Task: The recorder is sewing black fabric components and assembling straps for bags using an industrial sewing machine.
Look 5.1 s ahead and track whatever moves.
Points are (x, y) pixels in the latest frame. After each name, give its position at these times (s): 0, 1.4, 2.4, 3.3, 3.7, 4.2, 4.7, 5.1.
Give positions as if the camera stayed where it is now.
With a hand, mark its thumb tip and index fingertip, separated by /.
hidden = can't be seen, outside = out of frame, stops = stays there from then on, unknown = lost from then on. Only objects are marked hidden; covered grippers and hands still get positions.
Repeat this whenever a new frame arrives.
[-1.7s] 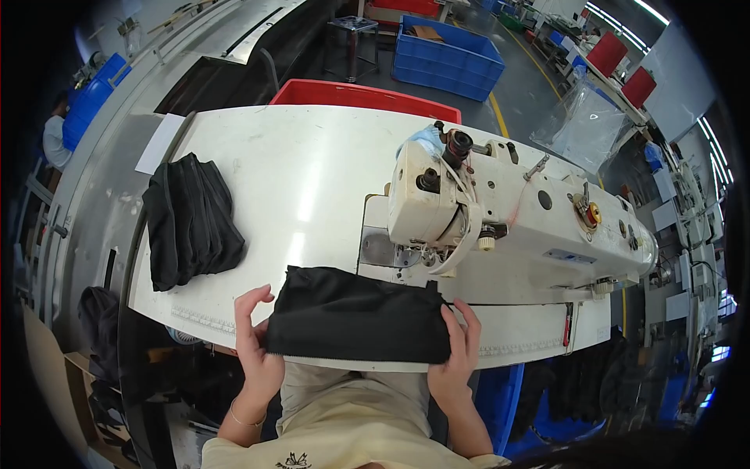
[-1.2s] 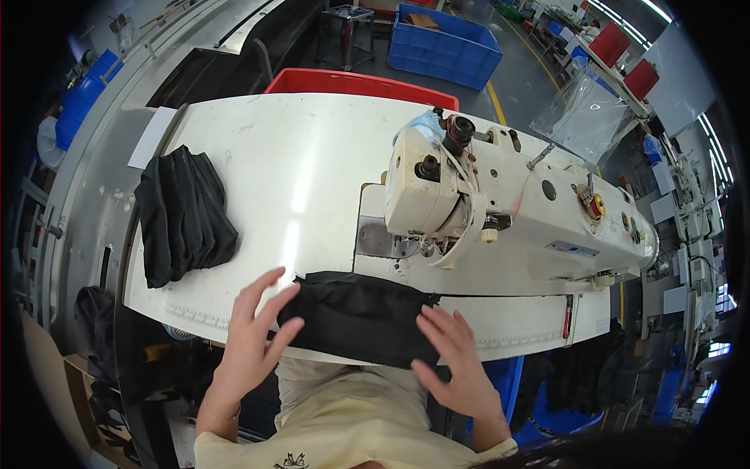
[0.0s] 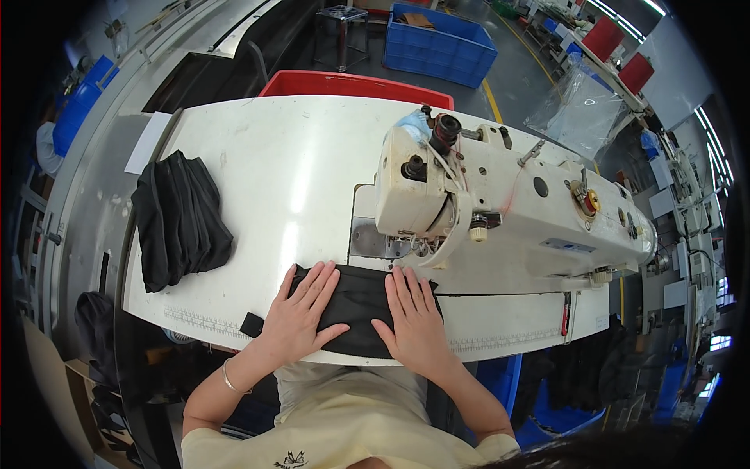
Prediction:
black fabric pouch panel: (354, 310) (305, 251) stops
stack of black fabric pieces: hidden (509, 378) (511, 380) (622, 399) (627, 365) (609, 368) (600, 363) (609, 364)
left hand: (344, 326)/(333, 272) (414, 411)/(439, 394) (502, 382)/(497, 376) (500, 379)/(495, 374) (496, 378)/(491, 372) (499, 378)/(494, 373) (496, 383)/(488, 378) (499, 380)/(493, 374)
right hand: (375, 324)/(392, 278) (514, 374)/(536, 362) (522, 380)/(527, 364) (631, 416)/(635, 406) (629, 383)/(620, 382) (604, 378)/(590, 381) (602, 351)/(614, 350) (602, 366)/(610, 362)

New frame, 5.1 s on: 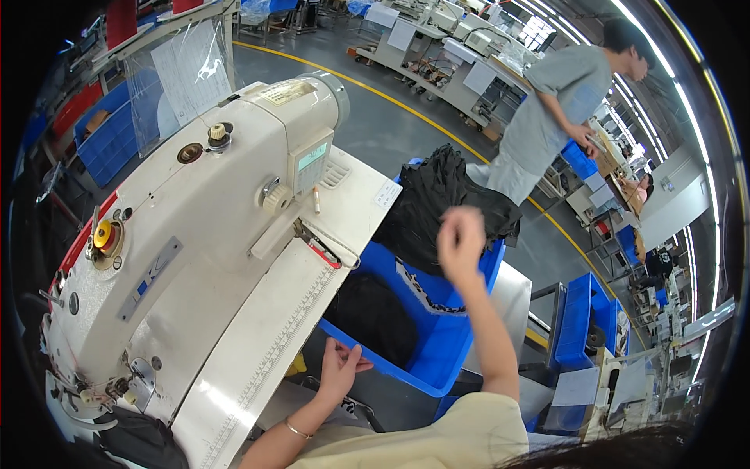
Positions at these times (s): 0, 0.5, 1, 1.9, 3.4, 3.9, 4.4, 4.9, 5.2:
black fabric pouch panel: (143, 440) (143, 440) (143, 440) (143, 440) (143, 440) (143, 440) (175, 449) (277, 451) (429, 272)
stack of black fabric pieces: (373, 317) (374, 314) (401, 314) (452, 201) hidden hidden (454, 203) stops
left hand: (359, 347)/(351, 347) (365, 345)/(356, 345) (363, 346)/(355, 345) (350, 351)/(341, 339) (376, 331)/(369, 328) outside outside/(172, 459) outside/(256, 457) (234, 460)/(218, 446)
right hand: (443, 227)/(447, 216) (371, 316)/(393, 294) (414, 318)/(417, 300) (469, 192)/(479, 172) unknown

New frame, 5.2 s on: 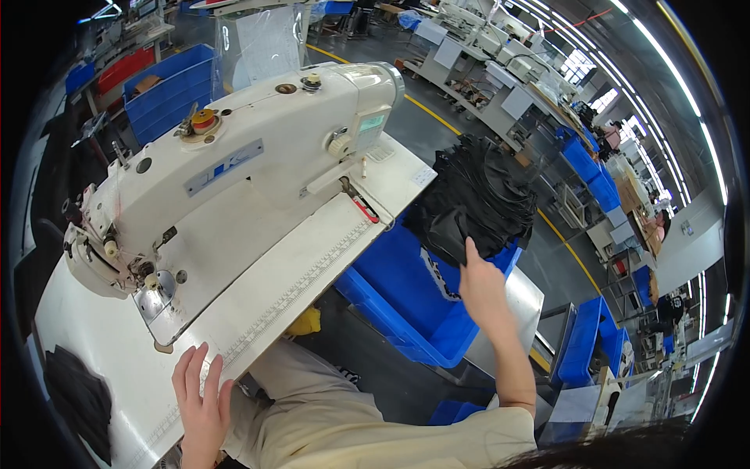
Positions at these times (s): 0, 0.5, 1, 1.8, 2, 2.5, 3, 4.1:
black fabric pouch panel: (449, 238) (387, 297) (389, 303) hidden hidden hidden hidden hidden
left hand: (228, 387)/(220, 362) (235, 421)/(224, 400) (263, 374)/(266, 359) (250, 412)/(254, 411) (272, 460)/(277, 459) outside outside outside
right hand: (455, 273)/(462, 246) (382, 317)/(377, 293) (393, 290)/(395, 278) (353, 262)/(365, 269) (258, 334)/(254, 327) (223, 383)/(180, 388) (191, 404)/(154, 422) (187, 466)/outside

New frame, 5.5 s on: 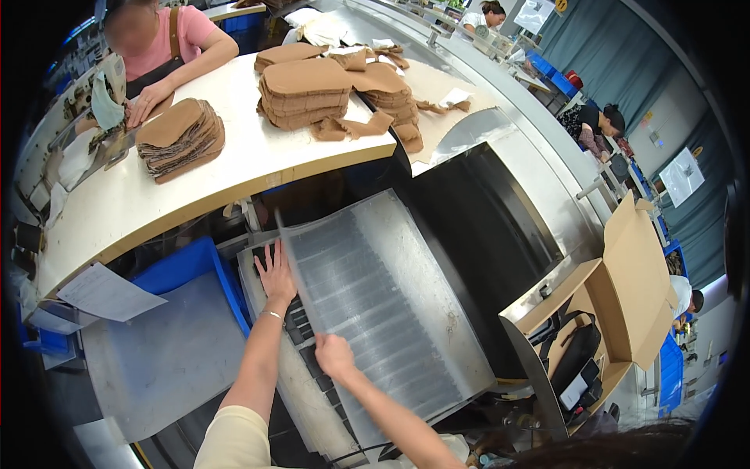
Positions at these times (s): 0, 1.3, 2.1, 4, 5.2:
translucent plastic sheet: (381, 311) (486, 334) (531, 362) (641, 345) (357, 268)
left hand: (288, 264)/(279, 244) (350, 387)/(358, 374) (391, 422)/(392, 404) (418, 329)/(410, 310) unknown
right hand: (317, 336)/(322, 346) (480, 366)/(465, 360) (514, 378)/(495, 368) (638, 425)/(648, 392) (536, 407)/(547, 371)

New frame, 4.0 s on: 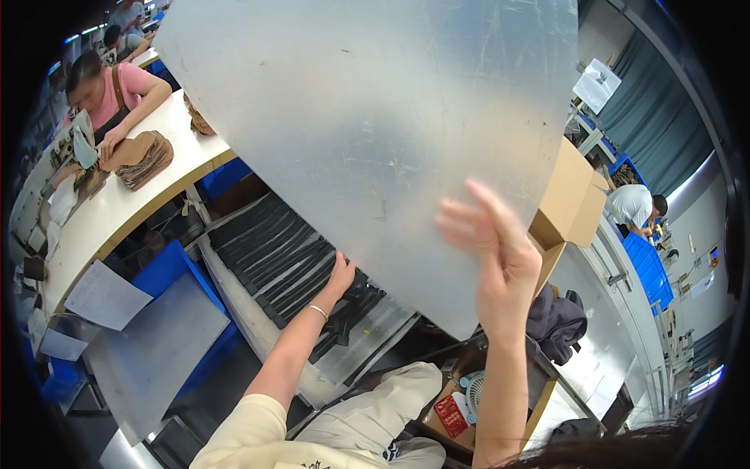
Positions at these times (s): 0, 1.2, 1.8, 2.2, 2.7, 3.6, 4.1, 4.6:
translucent plastic sheet: (393, 135) (243, 146) (159, 352) (162, 343) stops
bunch of black straps: (346, 314) (346, 314) (346, 314) (346, 314) (357, 295) (442, 295) (414, 333) (434, 334)
left hand: (360, 262)/(352, 251) (61, 214)/(68, 193) (161, 402)/(165, 393) (194, 382)/(188, 364) (333, 296)/(322, 286) (322, 297)/(328, 287) (379, 357)/(381, 346) (367, 312)/(357, 304)
right hand: (489, 220)/(478, 188) (423, 260)/(434, 236) (503, 382)/(504, 366) (407, 389)/(404, 383) (379, 375)/(376, 370) (397, 320)/(387, 312) (410, 334)/(394, 327) (434, 341)/(422, 334)

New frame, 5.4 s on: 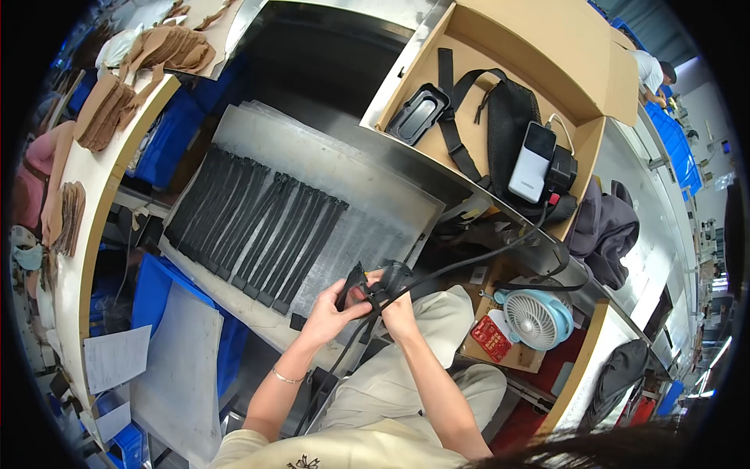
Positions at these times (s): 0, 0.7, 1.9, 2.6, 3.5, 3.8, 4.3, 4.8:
bunch of black straps: (381, 287) (401, 291) (389, 297) (406, 310) (394, 313) (397, 313) (438, 396) (447, 405)
bunch of black straps: (298, 249) (298, 249) (298, 249) (281, 239) stops
left hand: (364, 301)/(358, 291) (391, 308)/(378, 267) (330, 318)/(330, 326) (313, 216)/(290, 203) (297, 219)/(277, 217) (294, 223)/(280, 221) (288, 220)/(281, 227) (289, 215)/(285, 218)
right hand: (367, 287)/(364, 278) (407, 273)/(393, 273) (401, 276)/(379, 278) (435, 273)/(418, 269) (406, 281)/(393, 278) (411, 283)/(399, 282) outside outside

